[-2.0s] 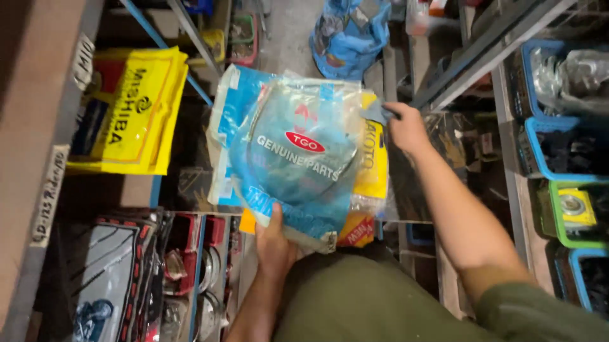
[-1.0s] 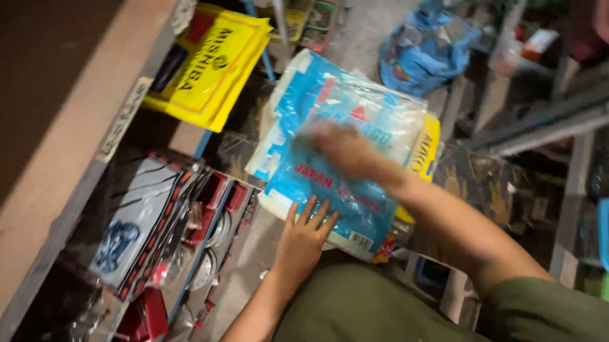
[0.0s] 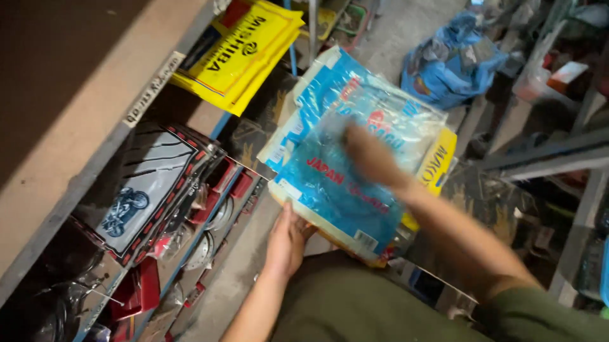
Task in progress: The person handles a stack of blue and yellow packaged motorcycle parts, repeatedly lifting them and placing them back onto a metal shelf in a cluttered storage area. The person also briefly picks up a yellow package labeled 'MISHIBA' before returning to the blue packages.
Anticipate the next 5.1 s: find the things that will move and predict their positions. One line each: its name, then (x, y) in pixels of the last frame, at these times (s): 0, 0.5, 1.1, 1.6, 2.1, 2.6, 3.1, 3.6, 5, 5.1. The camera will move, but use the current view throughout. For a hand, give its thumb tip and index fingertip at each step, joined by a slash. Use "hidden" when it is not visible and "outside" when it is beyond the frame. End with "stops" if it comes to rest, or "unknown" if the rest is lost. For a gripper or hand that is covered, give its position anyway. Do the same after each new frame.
blue and clear Takasago cable packet: (357, 171) (384, 149) (370, 170) (368, 180) (374, 187) (353, 162) (358, 170) (353, 169) (335, 164) (320, 169)
small grey-blue wiping cloth: (338, 133) (431, 118) (372, 157) (331, 118) (341, 122) (385, 118) (284, 176) (321, 134) (419, 145) (418, 147)
left hand: (300, 211)/(293, 200) (340, 206)/(340, 199) (331, 211)/(335, 211) (350, 230)/(346, 222) (348, 228)/(344, 212) (330, 206)/(324, 192) (328, 216)/(320, 208) (320, 218)/(322, 213) (284, 191)/(292, 179) (270, 193)/(281, 179)
right hand: (346, 151)/(342, 136) (409, 141)/(413, 125) (377, 183)/(373, 168) (327, 126)/(336, 115) (337, 133)/(336, 121) (374, 141)/(376, 121) (297, 193)/(286, 181) (330, 161)/(325, 147) (418, 165)/(420, 154) (417, 169)/(419, 153)

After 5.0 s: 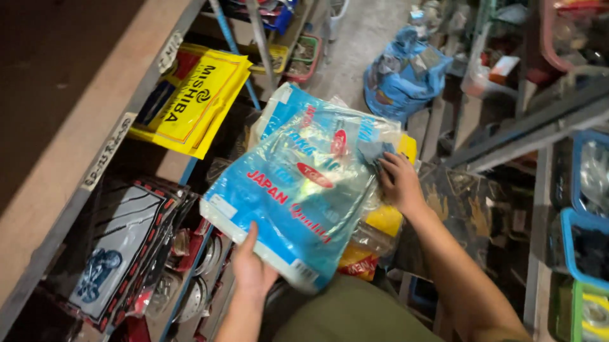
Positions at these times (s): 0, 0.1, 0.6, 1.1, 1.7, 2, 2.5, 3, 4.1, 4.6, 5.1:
blue and clear Takasago cable packet: (300, 190) (286, 198) (254, 210) (206, 256) outside outside outside outside outside hidden hidden
small grey-blue wiping cloth: (377, 154) (376, 157) (373, 182) stops
left hand: (254, 228)/(262, 213) (240, 233)/(250, 216) (230, 288)/(230, 259) outside/(185, 336) outside outside outside outside outside outside (307, 226)/(306, 219)
right hand: (381, 173)/(380, 162) (381, 176)/(379, 161) (323, 213)/(316, 191) (285, 260)/(267, 241) (203, 312)/(178, 293) outside outside outside outside outside (347, 225)/(345, 214)

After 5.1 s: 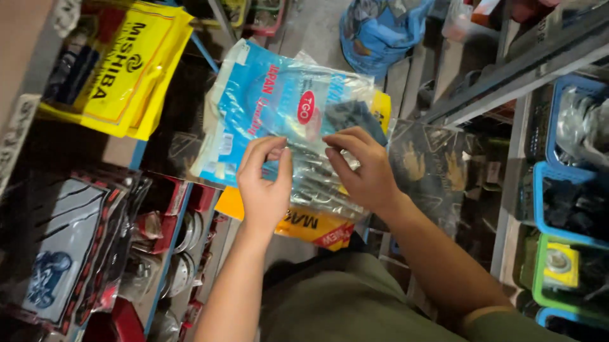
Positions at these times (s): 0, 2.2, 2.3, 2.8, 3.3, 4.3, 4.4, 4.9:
blue and clear Takasago cable packet: (293, 106) (318, 175) (322, 180) (323, 183) (322, 186) (304, 186) (309, 186) (326, 191)
small grey-blue wiping cloth: (354, 118) (333, 118) (333, 121) (303, 112) (261, 190) (326, 188) (277, 205) (308, 151)
left hand: (286, 151)/(284, 142) (295, 226)/(302, 232) (298, 230)/(298, 229) (297, 234)/(293, 225) (301, 232)/(294, 220) (268, 213)/(278, 215) (263, 211)/(278, 214) (284, 230)/(293, 224)
right hand: (326, 151)/(324, 140) (340, 119)/(341, 99) (329, 121)/(335, 106) (305, 122)/(305, 111) (278, 189)/(265, 181) (326, 198)/(325, 197) (275, 230)/(269, 218) (327, 149)/(325, 142)

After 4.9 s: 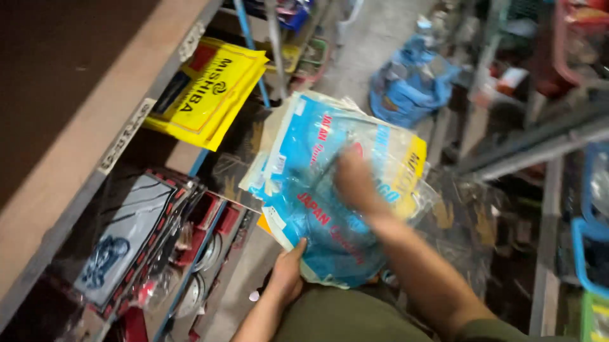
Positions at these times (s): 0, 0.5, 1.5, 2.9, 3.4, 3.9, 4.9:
blue and clear Takasago cable packet: (344, 204) (343, 200) (343, 199) (393, 200) (378, 214) (371, 212) (306, 199)
small grey-blue wiping cloth: (328, 166) (367, 126) (324, 177) (520, 138) (317, 207) (330, 176) (360, 150)
left hand: (301, 240)/(309, 236) (312, 250)/(308, 237) (316, 246)/(314, 234) (325, 253)/(328, 224) (322, 228)/(326, 225) (312, 215)/(318, 216) (269, 223)/(275, 223)
right hand: (346, 166)/(344, 160) (351, 151)/(352, 138) (339, 208)/(324, 196) (514, 153)/(513, 144) (336, 225)/(323, 208) (338, 188)/(332, 173) (352, 169)/(357, 159)

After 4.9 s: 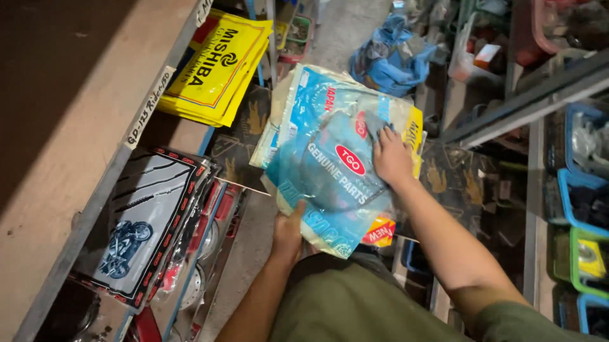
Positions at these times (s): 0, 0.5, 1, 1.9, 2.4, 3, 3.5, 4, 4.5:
small grey-blue wiping cloth: (379, 127) (343, 143) (280, 185) (383, 129) (307, 199) (295, 182) (298, 175) (338, 121) (377, 122)
left hand: (304, 201)/(307, 203) (304, 208)/(310, 208) (315, 222)/(311, 220) (295, 211)/(308, 211) (295, 210)/(307, 210) (323, 219)/(312, 220) (312, 222)/(310, 217) (324, 222)/(321, 221) (328, 225)/(323, 218)
right hand: (373, 146)/(376, 137) (360, 171)/(352, 159) (302, 194)/(289, 180) (392, 152)/(387, 137) (325, 219)/(314, 206) (301, 190)/(293, 179) (313, 188)/(301, 175) (338, 142)/(337, 137) (374, 148)/(373, 134)

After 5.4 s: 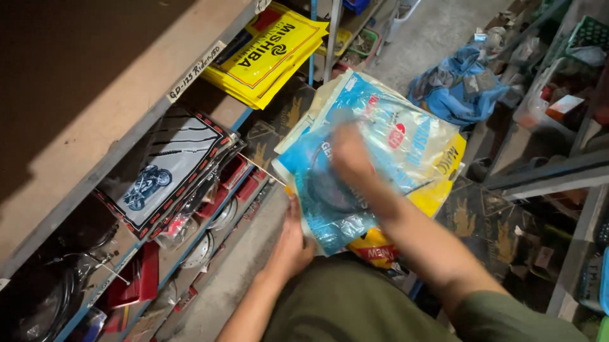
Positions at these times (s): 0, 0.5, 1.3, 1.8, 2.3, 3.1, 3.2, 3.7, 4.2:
blue and clear Takasago cable packet: (347, 179) (352, 173) (379, 188) (383, 194) (382, 187) (373, 187) (364, 188) (297, 188) (228, 250)
small grey-blue wiping cloth: (343, 122) (393, 124) (333, 176) (374, 141) (447, 146) (432, 155) (429, 151) (416, 148) (416, 148)
left hand: (310, 239)/(297, 191) (309, 220)/(315, 206) (312, 213)/(317, 204) (336, 220)/(339, 213) (334, 204)/(336, 205) (332, 207)/(328, 203) (323, 214)/(319, 207) (278, 251)/(265, 227) outside/(173, 310)
right hand: (333, 148)/(329, 136) (398, 148)/(390, 139) (346, 213)/(330, 194) (374, 159)/(370, 142) (439, 171)/(438, 160) (429, 186)/(431, 167) (427, 179)/(428, 161) (391, 183)/(399, 169) (288, 197)/(276, 158)

